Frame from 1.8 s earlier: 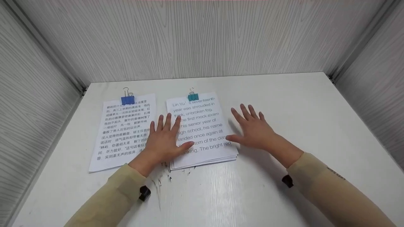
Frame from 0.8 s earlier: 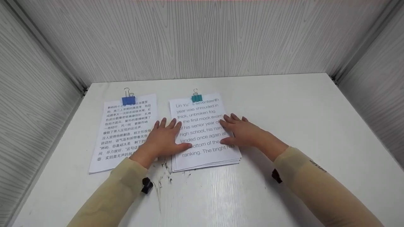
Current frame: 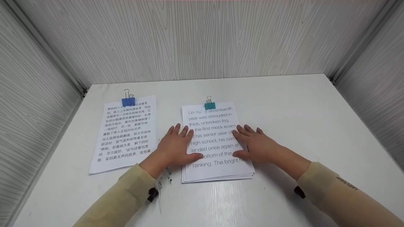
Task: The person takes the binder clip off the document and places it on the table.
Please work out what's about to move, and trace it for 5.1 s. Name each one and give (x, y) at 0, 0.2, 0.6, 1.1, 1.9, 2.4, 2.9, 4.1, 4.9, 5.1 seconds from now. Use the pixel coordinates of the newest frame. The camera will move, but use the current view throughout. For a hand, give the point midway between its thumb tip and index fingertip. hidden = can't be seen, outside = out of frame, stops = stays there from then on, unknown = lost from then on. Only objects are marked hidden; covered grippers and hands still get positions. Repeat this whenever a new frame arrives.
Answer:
paper stack with English text: (214, 141) (216, 143) (222, 149) (228, 155) stops
teal binder clip: (210, 105) (212, 107) (218, 111) (224, 116) (226, 119) (226, 119) (226, 119) (226, 118) (228, 113) (229, 113)

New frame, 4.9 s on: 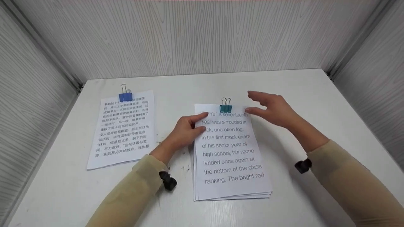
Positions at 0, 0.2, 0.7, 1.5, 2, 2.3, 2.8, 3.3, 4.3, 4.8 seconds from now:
teal binder clip: (226, 108) (227, 108) (231, 107) (232, 107) (232, 100) (239, 92) (278, 94) (302, 103) (311, 114) (311, 114)
right hand: (244, 99) (239, 91) (231, 89) (229, 96) (228, 90) (239, 83) (277, 82) (301, 92) (310, 102) (309, 103)

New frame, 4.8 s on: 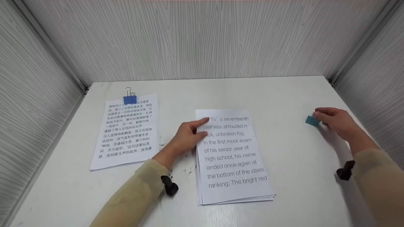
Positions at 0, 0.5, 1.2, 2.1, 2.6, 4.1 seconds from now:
paper stack with English text: (230, 156) (229, 156) (230, 156) (229, 156) (236, 150) (267, 134)
left hand: (206, 122) (206, 123) (205, 128) (211, 162) (218, 155) unknown
right hand: (311, 109) (311, 108) (276, 116) (246, 160) unknown

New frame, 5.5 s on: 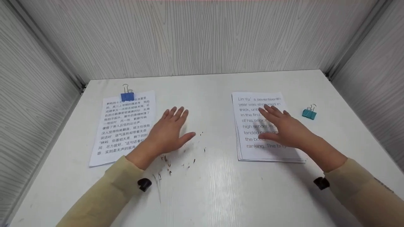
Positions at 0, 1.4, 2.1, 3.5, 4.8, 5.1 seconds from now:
paper stack with Chinese text: (124, 128) (126, 127) (130, 127) (164, 127) (187, 137) (192, 140)
blue binder clip: (128, 96) (126, 96) (129, 97) (164, 96) (184, 104) (188, 106)
left hand: (188, 119) (116, 135) unknown
right hand: (256, 121) (152, 135) (152, 142) (189, 145) (214, 159) (218, 163)

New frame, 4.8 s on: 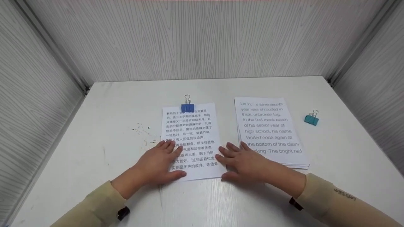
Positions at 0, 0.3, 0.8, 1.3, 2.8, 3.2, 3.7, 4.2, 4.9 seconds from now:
paper stack with Chinese text: (189, 141) (194, 144) (199, 147) hidden (199, 147) stops
blue binder clip: (187, 108) (191, 110) (196, 112) stops
left hand: (182, 156) (185, 159) (188, 162) unknown
right hand: (216, 164) (221, 167) (224, 171) (223, 155) (216, 103) (214, 105) (210, 103) (213, 105) (213, 109)

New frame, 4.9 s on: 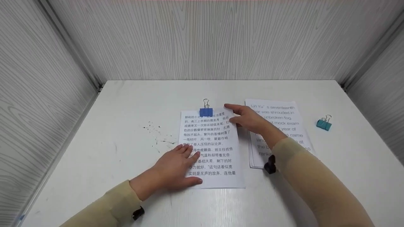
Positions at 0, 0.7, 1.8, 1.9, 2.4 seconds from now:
paper stack with Chinese text: (210, 146) (211, 147) (218, 154) stops
right hand: (224, 110) (227, 107) (233, 112) stops

